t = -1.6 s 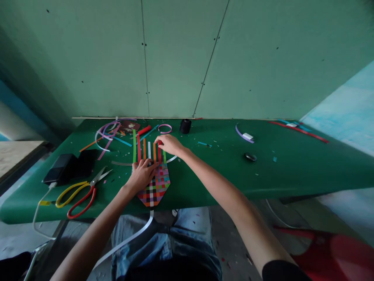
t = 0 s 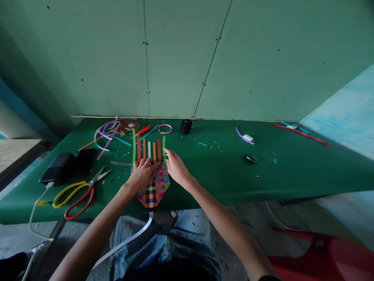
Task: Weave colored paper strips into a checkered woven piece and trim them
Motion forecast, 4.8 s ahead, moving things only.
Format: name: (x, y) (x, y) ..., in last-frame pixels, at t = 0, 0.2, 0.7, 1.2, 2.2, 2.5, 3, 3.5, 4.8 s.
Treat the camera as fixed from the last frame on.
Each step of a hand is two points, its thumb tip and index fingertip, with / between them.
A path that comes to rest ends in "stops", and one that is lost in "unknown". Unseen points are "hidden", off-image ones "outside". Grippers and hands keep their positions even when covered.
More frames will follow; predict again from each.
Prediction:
left hand: (155, 169)/(161, 162) (155, 169)/(161, 162) (156, 169)/(161, 161) (156, 169)/(160, 161) (163, 178)/(161, 166) (163, 179)/(165, 172) (165, 180)/(165, 174) (164, 182)/(166, 174) (163, 177)/(167, 173)
right hand: (168, 159)/(162, 148) (168, 162)/(159, 158) (166, 169)/(159, 169) (162, 173)/(160, 167) (171, 181)/(168, 179) (171, 190)/(167, 188) (169, 188)/(168, 189) (170, 188)/(168, 189) (169, 183)/(165, 183)

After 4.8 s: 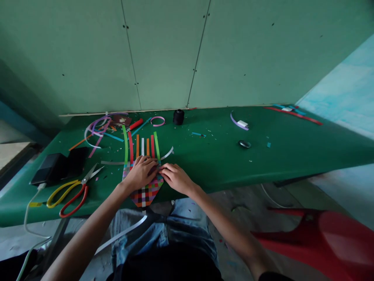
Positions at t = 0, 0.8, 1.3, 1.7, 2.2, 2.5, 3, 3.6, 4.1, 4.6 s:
left hand: (157, 170)/(160, 165) (157, 172)/(159, 166) (154, 170)/(160, 164) (151, 166)/(159, 159) (149, 167)/(157, 158) (148, 166)/(157, 158) (153, 166)/(158, 162) (154, 171)/(158, 163) stops
right hand: (163, 175)/(159, 175) (162, 174)/(160, 174) (161, 173)/(156, 171) (157, 171)/(154, 171) (156, 167)/(154, 168) (156, 163)/(155, 165) (159, 172)/(154, 172) (161, 173)/(155, 173) (160, 174)/(156, 171) (161, 173)/(156, 170)

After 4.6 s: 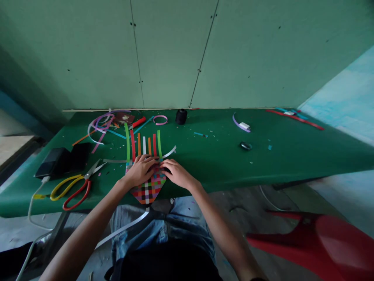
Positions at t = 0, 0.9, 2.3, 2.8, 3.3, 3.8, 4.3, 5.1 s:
scissors with red and yellow handles: (81, 181) (81, 181) (81, 181) (81, 181) (81, 181) (83, 182) (102, 189) (146, 171)
left hand: (154, 169)/(161, 163) (153, 168)/(161, 161) (153, 168)/(159, 166) (152, 168)/(159, 167) (109, 173)/(113, 165) (82, 186)/(80, 181) (109, 191)/(99, 183) (146, 173)/(141, 173)
right hand: (163, 171)/(158, 168) (162, 172)/(154, 167) (162, 172)/(157, 171) (160, 166)/(158, 166) stops

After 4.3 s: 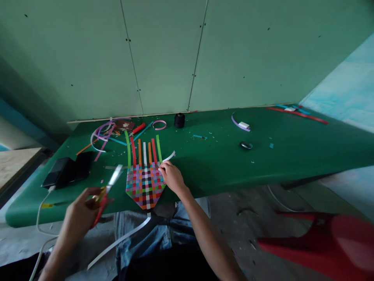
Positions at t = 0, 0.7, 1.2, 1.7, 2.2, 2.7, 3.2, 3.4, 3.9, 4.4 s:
scissors with red and yellow handles: (104, 196) (146, 176) (146, 174) (148, 174) (148, 174) (147, 175) (143, 174) (149, 174) (154, 172) (155, 171)
left hand: (111, 198)/(102, 191) (146, 179)/(142, 178) (146, 175)/(143, 175) (146, 175)/(145, 173) (142, 176)/(144, 177) (144, 176)/(143, 179) (142, 175)/(140, 173) (147, 178)/(145, 174) (152, 175)/(150, 174) (151, 176)/(149, 177)

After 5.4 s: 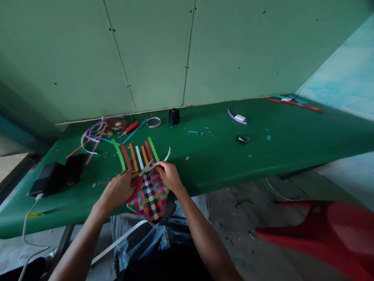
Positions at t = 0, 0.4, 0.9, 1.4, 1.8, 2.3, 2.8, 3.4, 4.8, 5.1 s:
scissors with red and yellow handles: (138, 176) (141, 174) (142, 174) (141, 174) (141, 174) (140, 175) (138, 175) (138, 175) (81, 184) (77, 188)
left hand: (137, 179)/(135, 178) (139, 178)/(137, 178) (141, 177)/(137, 178) (138, 178)/(137, 176) (137, 179)/(137, 175) (137, 178)/(136, 177) (134, 178)/(134, 180) (136, 178)/(133, 181) (87, 182)/(85, 185) (152, 185)/(153, 177)
right hand: (157, 166)/(152, 167) (157, 167)/(157, 156) (155, 168)/(163, 149) (155, 170)/(162, 148) (155, 170)/(162, 149) (154, 171)/(164, 148) (153, 171)/(165, 148) (153, 170)/(166, 147) (156, 170)/(152, 169) (154, 167)/(153, 165)

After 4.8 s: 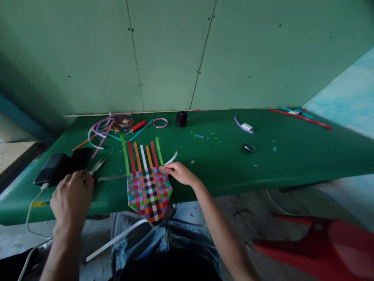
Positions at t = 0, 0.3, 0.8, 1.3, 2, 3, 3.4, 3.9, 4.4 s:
left hand: (94, 176)/(91, 179) (157, 185)/(158, 177) (156, 185)/(157, 177) (156, 185)/(157, 178) (156, 185)/(156, 177) (156, 185)/(157, 176) (158, 178)/(160, 168) (159, 176)/(160, 164) (158, 173)/(162, 163)
right hand: (163, 170)/(158, 169) (160, 168)/(159, 165) (159, 162)/(158, 161) (160, 165)/(158, 164) (161, 167)/(158, 163) (162, 165)/(159, 164) (163, 164)/(158, 165) (163, 165)/(158, 166) (165, 172)/(156, 167)

